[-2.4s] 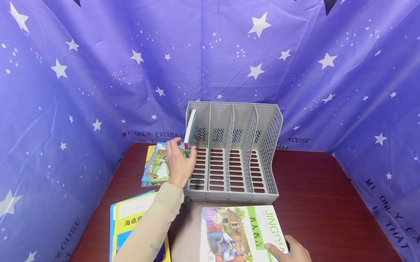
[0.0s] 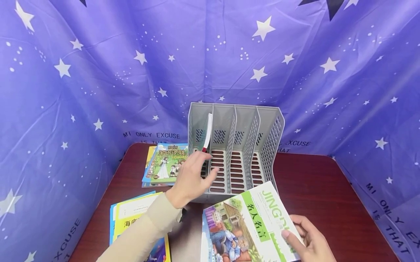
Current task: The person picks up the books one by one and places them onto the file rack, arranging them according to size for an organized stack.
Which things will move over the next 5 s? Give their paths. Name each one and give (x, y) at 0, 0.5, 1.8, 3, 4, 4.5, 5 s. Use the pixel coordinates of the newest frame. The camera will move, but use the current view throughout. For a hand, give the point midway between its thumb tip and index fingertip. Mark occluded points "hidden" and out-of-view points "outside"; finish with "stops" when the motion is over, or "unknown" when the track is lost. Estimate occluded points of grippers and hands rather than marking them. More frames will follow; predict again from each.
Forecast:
white and green JINGDIAN book: (253, 229) (256, 220) (252, 226) (256, 209) (250, 202) (245, 203) (220, 173)
left hand: (220, 164) (242, 175) (246, 190) (234, 181) (231, 181) (226, 186) (205, 164)
right hand: (288, 228) (288, 215) (278, 217) (285, 213) (275, 209) (270, 209) (274, 208)

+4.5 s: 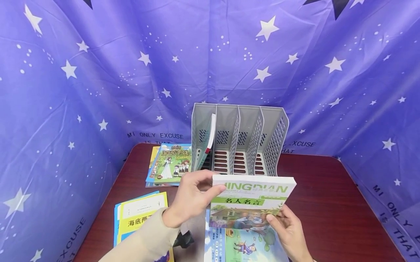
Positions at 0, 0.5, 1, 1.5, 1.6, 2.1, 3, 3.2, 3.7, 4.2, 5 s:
dark green book with red-topped spine: (209, 145) (209, 145) (209, 145) hidden hidden hidden hidden hidden hidden hidden (194, 126)
white and green JINGDIAN book: (249, 204) (224, 174) (206, 153) (195, 149) (194, 149) (189, 147) (195, 141) (197, 137) (199, 135) (198, 132) (199, 135)
left hand: (229, 186) (209, 165) (193, 146) (180, 141) (179, 141) (173, 138) (186, 137) (191, 135) (196, 134) (196, 137) (195, 141)
right hand: (274, 211) (278, 209) (281, 210) (285, 210) (287, 211) (284, 223) (283, 230) (283, 232) (284, 236) (283, 243) (281, 244)

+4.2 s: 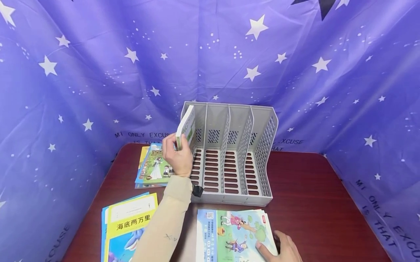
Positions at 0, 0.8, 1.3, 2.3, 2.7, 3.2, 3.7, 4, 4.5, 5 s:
dark green book with red-topped spine: hidden (184, 126) (184, 129) (184, 131) (184, 131) (184, 132) (183, 132) (183, 132) stops
white and green JINGDIAN book: (188, 131) (189, 134) (191, 135) (191, 138) stops
book with tree and two figures on cover: (236, 240) (236, 240) (236, 240) (239, 240) (240, 240) (244, 238) (248, 232) (254, 226) (261, 213) (253, 211)
left hand: (186, 136) (185, 141) (185, 142) (188, 149) (188, 150) (188, 151) (189, 152) (188, 153) (202, 158) (231, 177)

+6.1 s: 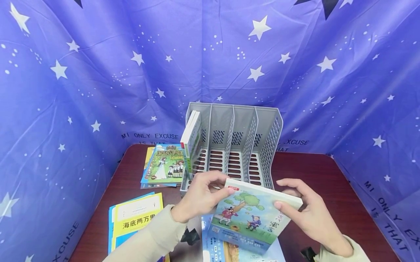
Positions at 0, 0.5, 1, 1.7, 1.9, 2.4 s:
book with tree and two figures on cover: (254, 217) (253, 202) (246, 206) (221, 185) (208, 171) (193, 155)
left hand: (238, 191) (231, 180) (226, 190) (200, 179) (187, 171) (172, 158)
right hand: (283, 196) (279, 210) (271, 211) (266, 206) (269, 210) (274, 226)

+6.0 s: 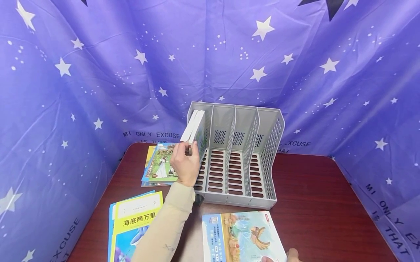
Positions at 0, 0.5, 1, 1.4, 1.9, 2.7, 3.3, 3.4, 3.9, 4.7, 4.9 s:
light blue book with eagle on cover: (243, 240) (244, 240) (244, 241) (250, 240) (254, 238) (263, 230) (261, 226) (261, 226) (255, 227) (251, 221) (251, 220)
left hand: (197, 144) (199, 144) (199, 144) (198, 143) (198, 146) (201, 158) (233, 183) (238, 186) (243, 195) (239, 204) (238, 201)
right hand: outside (281, 261) (283, 259) (288, 254) (296, 250) (304, 233) (302, 222) (300, 220) (288, 216) (281, 221) (278, 223)

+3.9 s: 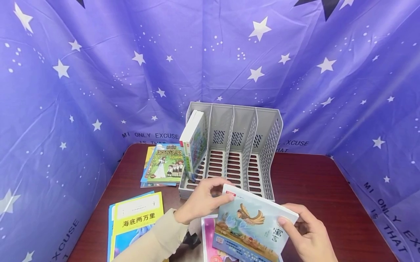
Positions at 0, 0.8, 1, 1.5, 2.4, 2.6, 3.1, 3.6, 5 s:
light blue book with eagle on cover: (253, 226) (249, 221) (249, 219) (250, 217) (247, 219) (246, 219) (241, 218) (215, 191) (182, 151)
left hand: (241, 194) (237, 203) (235, 200) (232, 196) (216, 206) (214, 207) (224, 205) (199, 183) (168, 148)
right hand: (286, 214) (279, 220) (276, 222) (276, 227) (275, 226) (274, 225) (271, 224) (273, 222) (280, 232)

